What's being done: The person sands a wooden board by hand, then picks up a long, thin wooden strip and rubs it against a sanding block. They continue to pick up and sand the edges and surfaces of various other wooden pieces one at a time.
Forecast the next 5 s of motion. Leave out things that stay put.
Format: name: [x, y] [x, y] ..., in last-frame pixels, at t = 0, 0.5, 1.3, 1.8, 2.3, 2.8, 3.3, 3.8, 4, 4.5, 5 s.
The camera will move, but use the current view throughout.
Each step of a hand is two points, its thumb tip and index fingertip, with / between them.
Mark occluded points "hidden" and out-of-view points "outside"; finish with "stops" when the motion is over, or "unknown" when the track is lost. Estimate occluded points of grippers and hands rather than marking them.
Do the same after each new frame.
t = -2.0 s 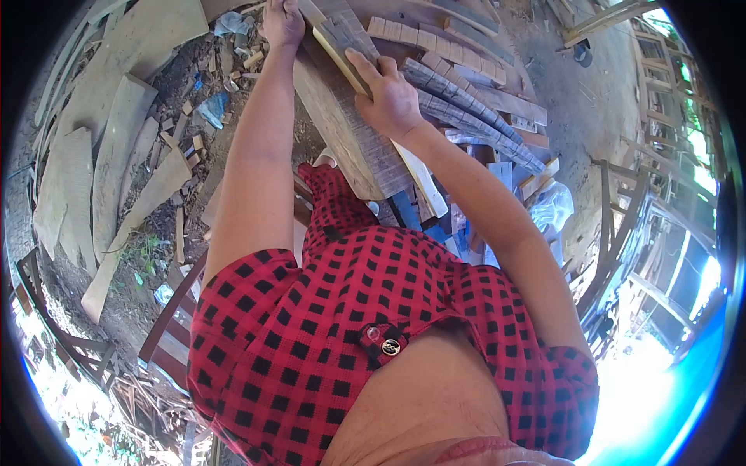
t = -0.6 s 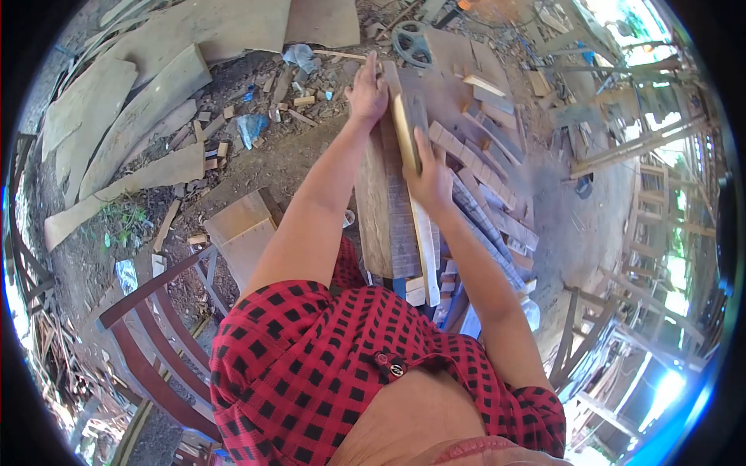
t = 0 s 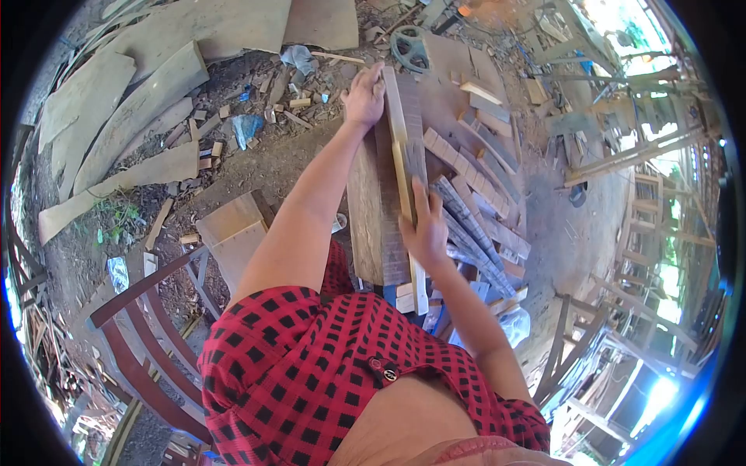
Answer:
rectangular wooden sanding block: [410, 181] [406, 115] [398, 93] [414, 231] [403, 135] [404, 134] [416, 289] [425, 187] [457, 281] [454, 322] [467, 351]
long thin pale wooden strip: [407, 186] [409, 194] [408, 182] [405, 170] [408, 199] [408, 204] [400, 196] [389, 188] [412, 215] [434, 228] [479, 375]
left hand: [381, 82]/[381, 65] [381, 78]/[376, 64] [376, 86]/[375, 67] [377, 86]/[378, 67] [377, 86]/[376, 68] [389, 80]/[382, 70] [385, 77]/[374, 66] [396, 81]/[387, 59] [409, 166]/[432, 146] [418, 205]/[436, 198] [474, 355]/[491, 356]
right hand: [406, 218]/[419, 179] [394, 148]/[408, 107] [390, 120]/[402, 82] [411, 268]/[426, 234] [401, 167]/[417, 125] [406, 170]/[425, 134] [425, 323]/[435, 301] [438, 240]/[459, 212] [461, 325]/[484, 306] [451, 361]/[472, 353] [466, 396]/[493, 394]

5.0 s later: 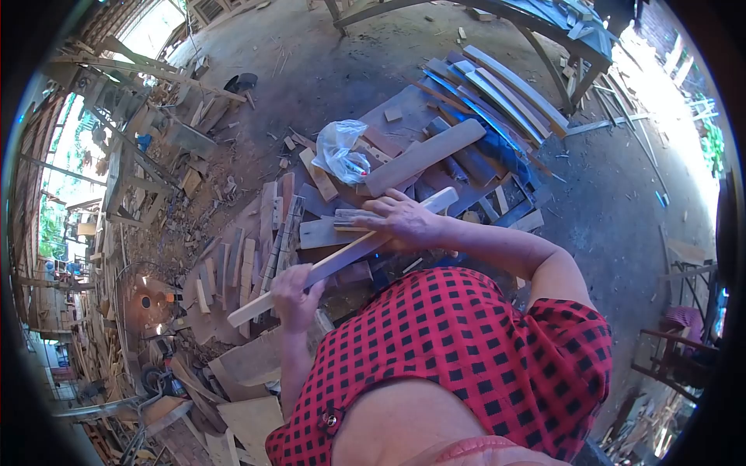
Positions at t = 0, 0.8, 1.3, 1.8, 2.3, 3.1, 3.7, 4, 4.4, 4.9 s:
long thin pale wooden strip: [340, 257] [399, 191] [386, 201] [386, 209] [385, 214] [387, 211] [331, 207] stops
curved wooden slat with red marks: [521, 89] [521, 89] [521, 89] [521, 89] [518, 87] [525, 81] [374, 115] [309, 199] [287, 266] [264, 336]
left hand: [321, 282]/[310, 267] [359, 272]/[341, 259] [373, 271]/[359, 257] [407, 236]/[389, 190] [404, 240]/[388, 192] [406, 239]/[387, 193] [353, 169]/[343, 156] [281, 220]/[283, 209] [259, 299]/[259, 282] [237, 375]/[234, 335]
right hand: [383, 241]/[355, 221] [442, 186]/[440, 178] [432, 198]/[423, 186] [463, 131]/[461, 116] [557, 119]/[569, 121] [564, 93]/[564, 101] [470, 121]/[458, 128] [406, 170]/[398, 179] [366, 239]/[347, 230] [328, 302]/[299, 306]

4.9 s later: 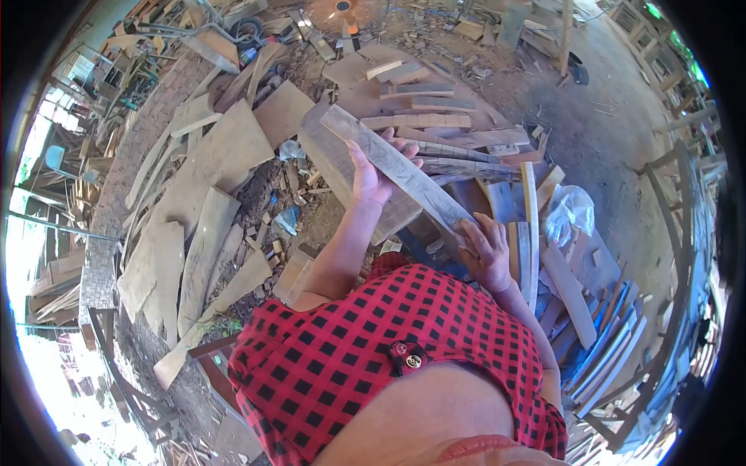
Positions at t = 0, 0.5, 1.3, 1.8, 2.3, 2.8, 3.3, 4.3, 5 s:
rectangular wooden sanding block: [519, 252] [519, 252] [519, 252] [519, 252] [518, 251] [486, 217] [382, 189] [384, 186] [328, 123]
curved wooden slat with red marks: [401, 170] [358, 151] [364, 167] [360, 167] [360, 161] [354, 158] [323, 146] stops
left hand: [343, 143]/[391, 132] [333, 136]/[336, 134] [345, 147]/[329, 139] [344, 148]/[328, 139] [346, 163]/[331, 148] [352, 167]/[334, 154] [378, 162]/[369, 148] [375, 160]/[371, 153] [320, 103]/[321, 100]
right hand: [466, 247]/[466, 222] [405, 199]/[401, 191] [443, 234]/[446, 218] [513, 278]/[532, 261] [510, 277]/[531, 259] [488, 230]/[484, 218] [384, 204]/[381, 172] [384, 205]/[379, 172] [325, 136]/[320, 109]

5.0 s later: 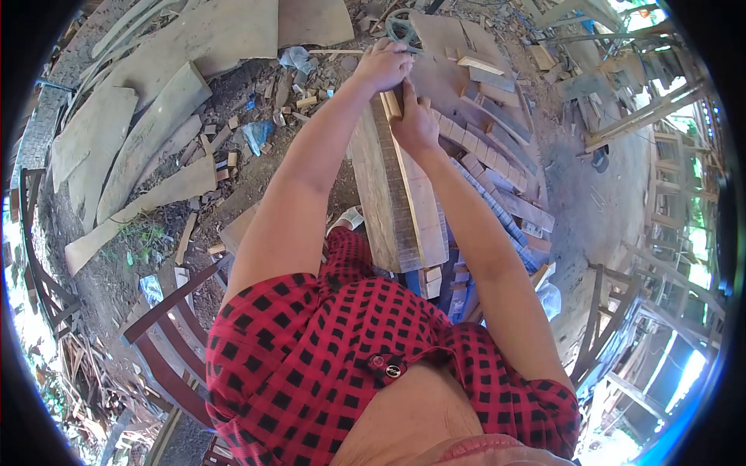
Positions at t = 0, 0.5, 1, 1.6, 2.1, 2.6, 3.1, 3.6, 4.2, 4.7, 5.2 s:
rectangular wooden sanding block: [399, 93] [433, 229] [416, 170] [418, 187] [438, 246] [419, 136] [448, 281] [422, 144] [454, 291] [428, 173] [436, 193]
left hand: [409, 67]/[410, 62] [443, 202]/[441, 185] [426, 140]/[428, 132] [431, 152]/[428, 141] [449, 217]/[450, 205] [432, 108]/[429, 103] [461, 261]/[465, 245] [437, 118]/[437, 113] [466, 268]/[467, 254] [437, 143]/[442, 135] [445, 170]/[447, 154]
right hand: [397, 120]/[411, 81] [425, 254]/[443, 223] [413, 194]/[428, 156] [419, 208]/[434, 173] [430, 262]/[450, 233] [420, 163]/[436, 125] [437, 294]/[459, 270] [422, 164]/[438, 128] [438, 300]/[462, 278] [421, 195]/[444, 154] [431, 212]/[450, 181]

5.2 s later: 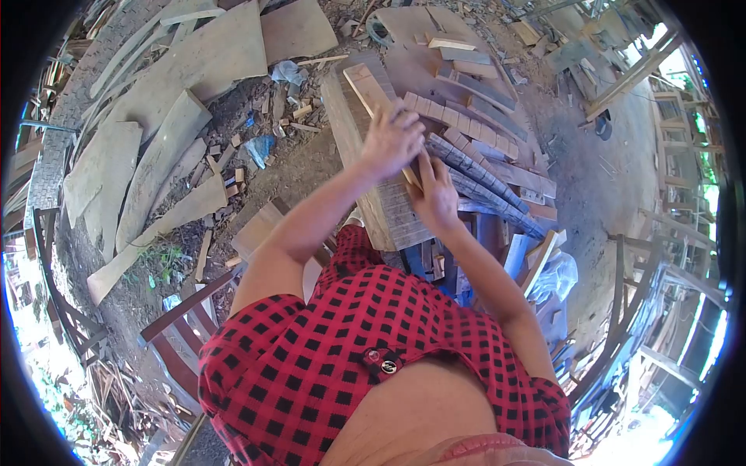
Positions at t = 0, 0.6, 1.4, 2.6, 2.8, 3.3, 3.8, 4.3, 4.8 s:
rectangular wooden sanding block: [413, 164] [398, 137] [449, 230] [447, 216] [412, 160] [399, 133] [427, 173] [395, 102] [428, 190]
left hand: [420, 142]/[420, 127] [402, 113]/[403, 101] [456, 213]/[459, 193] [449, 196]/[453, 179] [399, 122]/[395, 96] [369, 92]/[354, 64] [373, 98]/[358, 73] stops
right hand: [413, 185]/[424, 150] [402, 160]/[406, 124] [450, 248]/[461, 219] [446, 235]/[455, 204] [423, 195]/[427, 160] [409, 167]/[414, 132] [432, 208]/[442, 173] [399, 132]/[406, 97] [429, 225]/[439, 190]

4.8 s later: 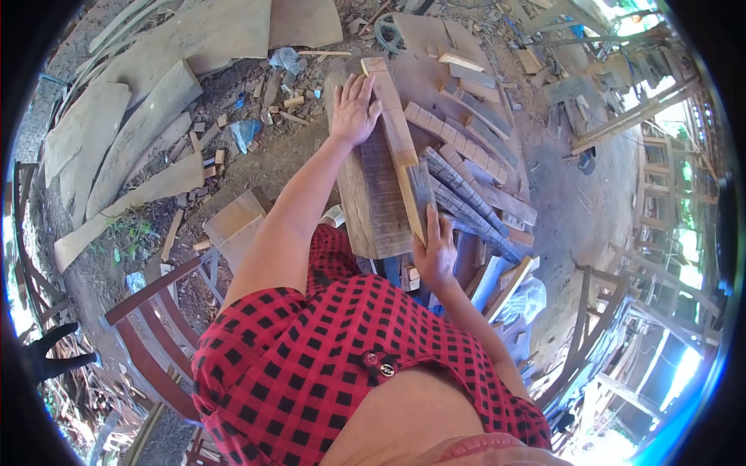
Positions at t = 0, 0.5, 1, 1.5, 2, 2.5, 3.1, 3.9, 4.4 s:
rectangular wooden sanding block: [421, 204] [389, 79] [422, 222] [387, 72] [419, 222] [390, 85] [419, 224] [401, 107] [453, 293]
left hand: [380, 102]/[370, 74] [378, 102]/[369, 75] [381, 102]/[371, 75] [379, 101]/[368, 74] [381, 101]/[371, 74] [378, 102]/[370, 75] [379, 101]/[371, 74] [380, 103]/[370, 77] [414, 115]/[386, 80]
right hand: [417, 238]/[432, 206] [389, 108]/[402, 77] [417, 255]/[435, 227] [384, 99]/[399, 69] [416, 258]/[432, 229] [389, 111]/[403, 81] [415, 258]/[431, 229] [400, 136]/[414, 104] [442, 315]/[464, 297]

